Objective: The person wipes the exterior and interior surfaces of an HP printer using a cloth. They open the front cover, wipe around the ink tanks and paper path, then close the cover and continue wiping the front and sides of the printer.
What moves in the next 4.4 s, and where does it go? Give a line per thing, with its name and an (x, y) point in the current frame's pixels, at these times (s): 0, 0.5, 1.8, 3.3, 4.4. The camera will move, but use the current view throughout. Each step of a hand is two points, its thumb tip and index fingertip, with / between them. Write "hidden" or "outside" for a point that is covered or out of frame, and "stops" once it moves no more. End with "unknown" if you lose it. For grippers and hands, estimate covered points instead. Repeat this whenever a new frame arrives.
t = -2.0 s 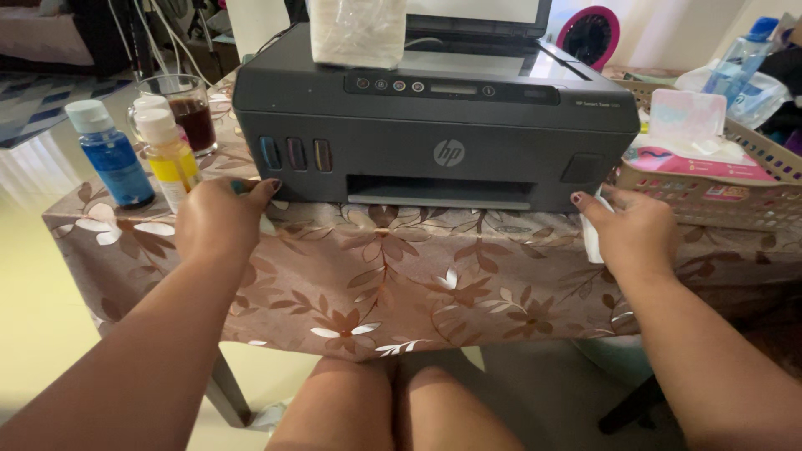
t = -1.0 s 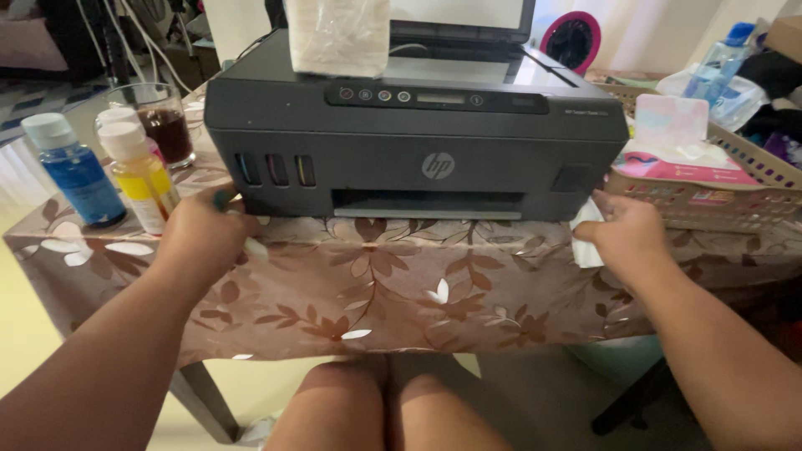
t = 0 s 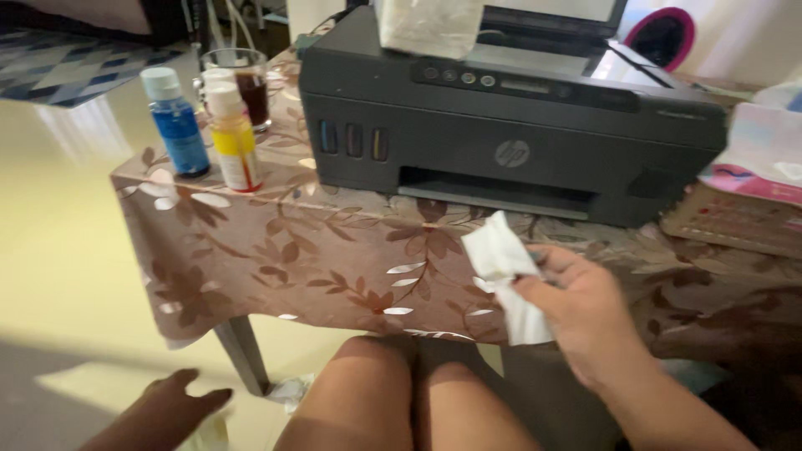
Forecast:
white wet wipe: (508, 273) (499, 281) (456, 186) (471, 104) (522, 78)
left hand: (232, 372)/(222, 377) (491, 231)/(500, 249) (392, 210)/(396, 223) (389, 156)/(407, 170) (488, 137)/(508, 81)
right hand: (522, 279)/(512, 257) (540, 270)/(504, 284) (457, 181)/(446, 196) (436, 164)/(442, 130) (505, 120)/(516, 114)

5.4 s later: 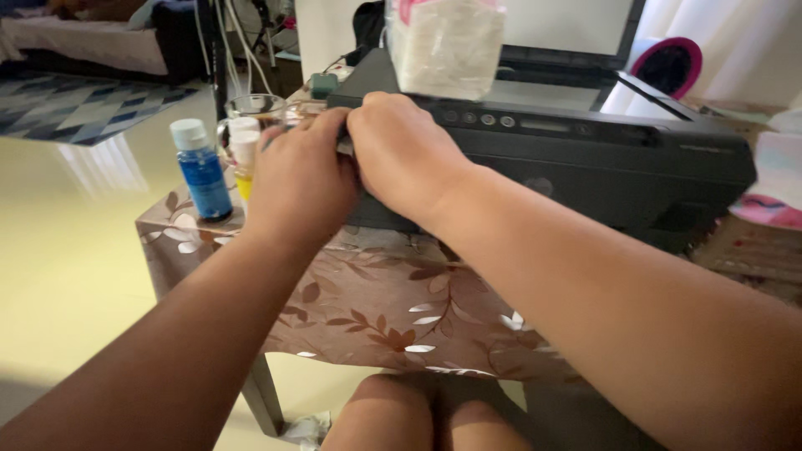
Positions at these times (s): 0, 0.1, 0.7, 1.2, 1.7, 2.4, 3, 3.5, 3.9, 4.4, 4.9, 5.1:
white wet wipe: (346, 145) (379, 148) (683, 177) (628, 198) (394, 139) (525, 269) (594, 279) (612, 313) (598, 347) (595, 340) (647, 332) (650, 329)
left hand: (346, 159)/(354, 120) (380, 162)/(388, 117) (657, 192)/(672, 153) (599, 174)/(613, 148) (392, 148)/(405, 113) (463, 202)/(474, 230) (539, 232)/(548, 232) (600, 300)/(585, 306) (596, 325)/(581, 315) (579, 291)/(573, 303) (618, 293)/(597, 289) (618, 289)/(606, 304)
right hand: (373, 158)/(369, 146) (404, 159)/(399, 147) (664, 187)/(673, 173) (609, 170)/(621, 163) (417, 143)/(410, 136) (561, 183)/(495, 218) (658, 277)/(645, 264) (699, 295)/(673, 300) (618, 303)/(606, 299) (605, 303)/(605, 297) (641, 292)/(626, 292) (636, 291)/(624, 288)

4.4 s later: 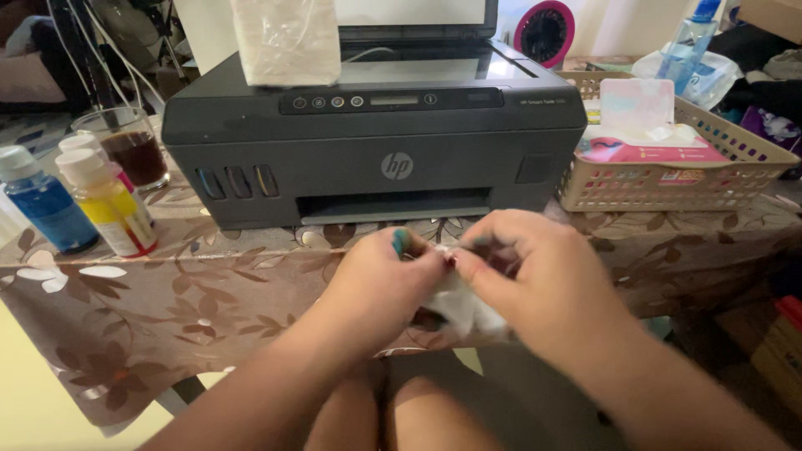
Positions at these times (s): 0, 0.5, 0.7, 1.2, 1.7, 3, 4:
white wet wipe: (461, 301) (504, 284) (507, 280) (506, 265) (519, 224) (548, 116) (486, 185)
left hand: (442, 257)/(442, 270) (472, 252)/(462, 251) (473, 248)/(469, 265) (475, 231)/(469, 247) (480, 179)/(480, 198) (479, 162)/(501, 132) (341, 195)/(355, 155)
right hand: (462, 264)/(466, 258) (494, 247)/(485, 249) (490, 247)/(484, 246) (493, 240)/(486, 233) (502, 194)/(497, 185) (534, 130)/(530, 114) (505, 179)/(501, 167)

